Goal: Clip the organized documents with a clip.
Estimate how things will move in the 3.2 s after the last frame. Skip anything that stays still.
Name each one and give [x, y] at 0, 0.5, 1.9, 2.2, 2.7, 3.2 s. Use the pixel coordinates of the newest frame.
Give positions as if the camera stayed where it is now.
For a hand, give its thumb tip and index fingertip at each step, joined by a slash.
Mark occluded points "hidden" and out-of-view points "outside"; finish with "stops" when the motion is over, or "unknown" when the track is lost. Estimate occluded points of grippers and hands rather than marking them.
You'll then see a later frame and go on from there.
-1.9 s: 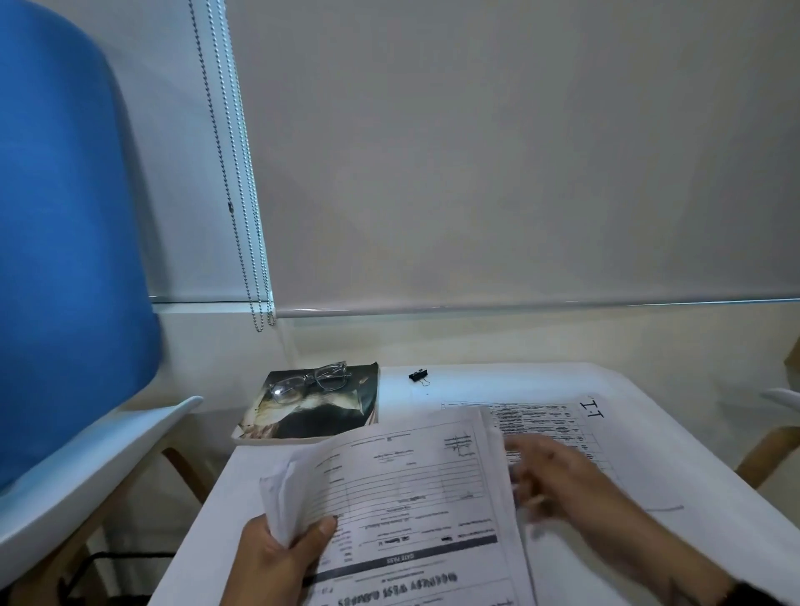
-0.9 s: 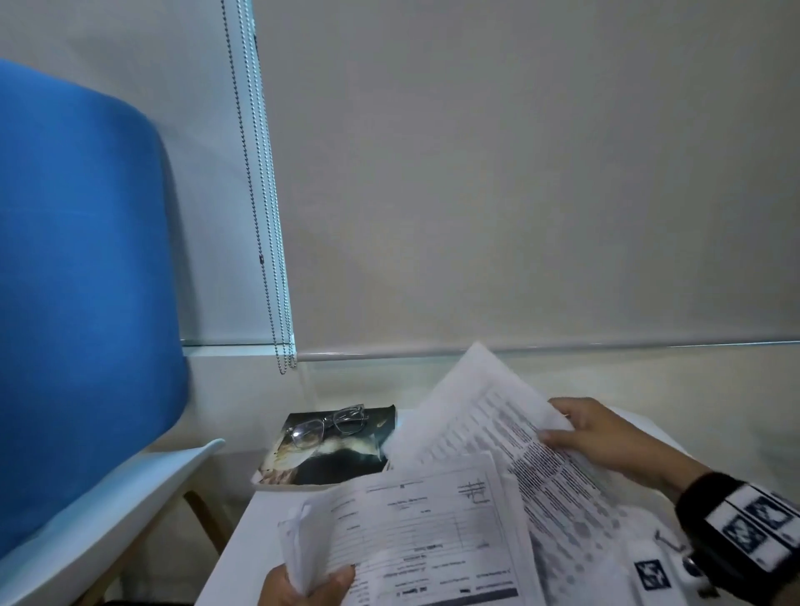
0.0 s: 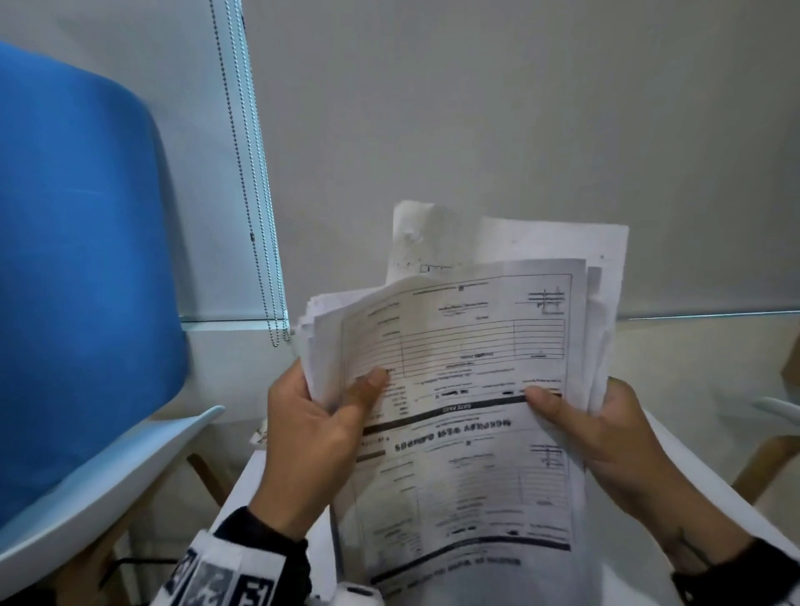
stack of printed forms: [456, 431] [450, 427] [492, 421] [490, 474] [495, 476] [501, 506]
left hand: [385, 380]/[372, 353] [402, 428]/[391, 400] [350, 418]/[351, 395] [361, 464]/[351, 467] [366, 440]/[377, 416] [398, 457]/[394, 450]
right hand: [532, 388]/[522, 374] [502, 430]/[493, 403] [611, 387]/[617, 389] [579, 449]/[581, 450] [594, 434]/[641, 367] [568, 491]/[531, 455]

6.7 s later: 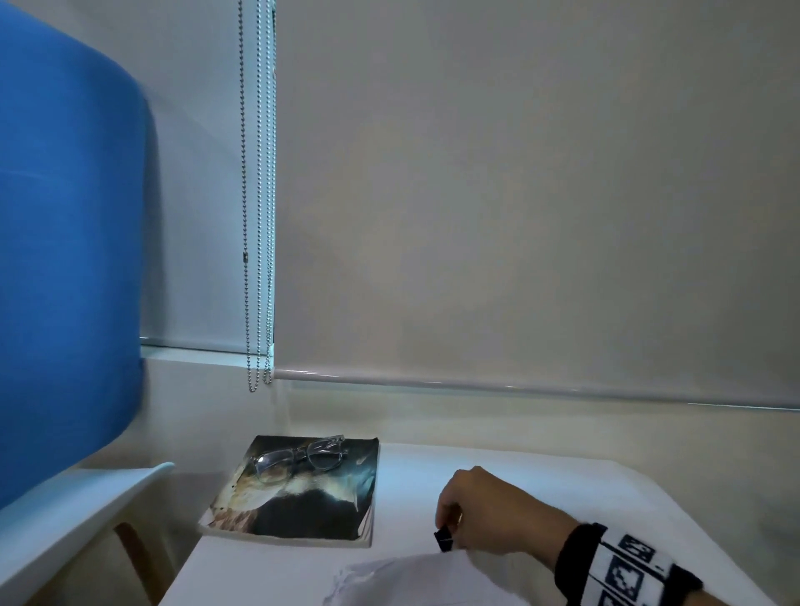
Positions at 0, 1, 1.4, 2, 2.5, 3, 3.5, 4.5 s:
black binder clip: hidden hidden outside outside [462, 586] [439, 602] [435, 585] [502, 572]

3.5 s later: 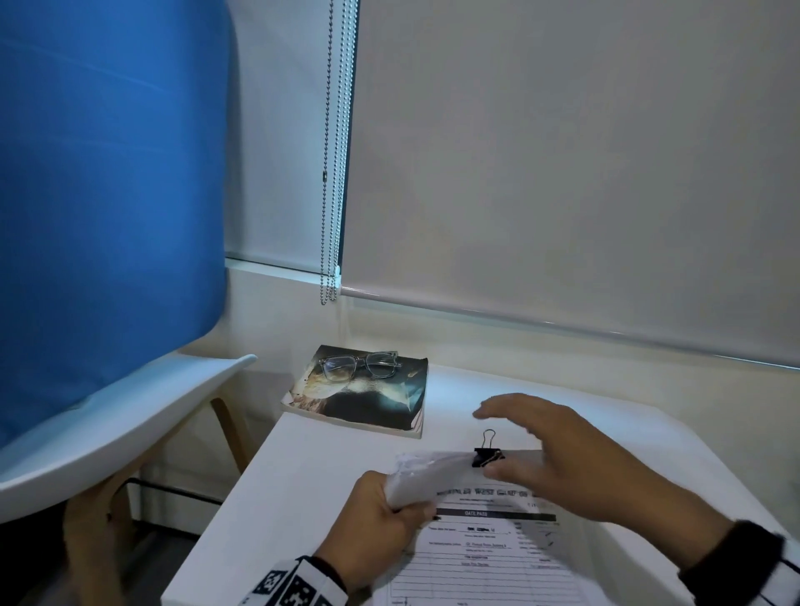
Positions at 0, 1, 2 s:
stack of printed forms: [478, 550] [579, 566] [555, 490]
black binder clip: [486, 456] [532, 440] [548, 390]
left hand: [439, 505]/[434, 501] outside [512, 585]/[514, 524]
right hand: [486, 470]/[472, 417] outside/[633, 546] outside/[580, 566]

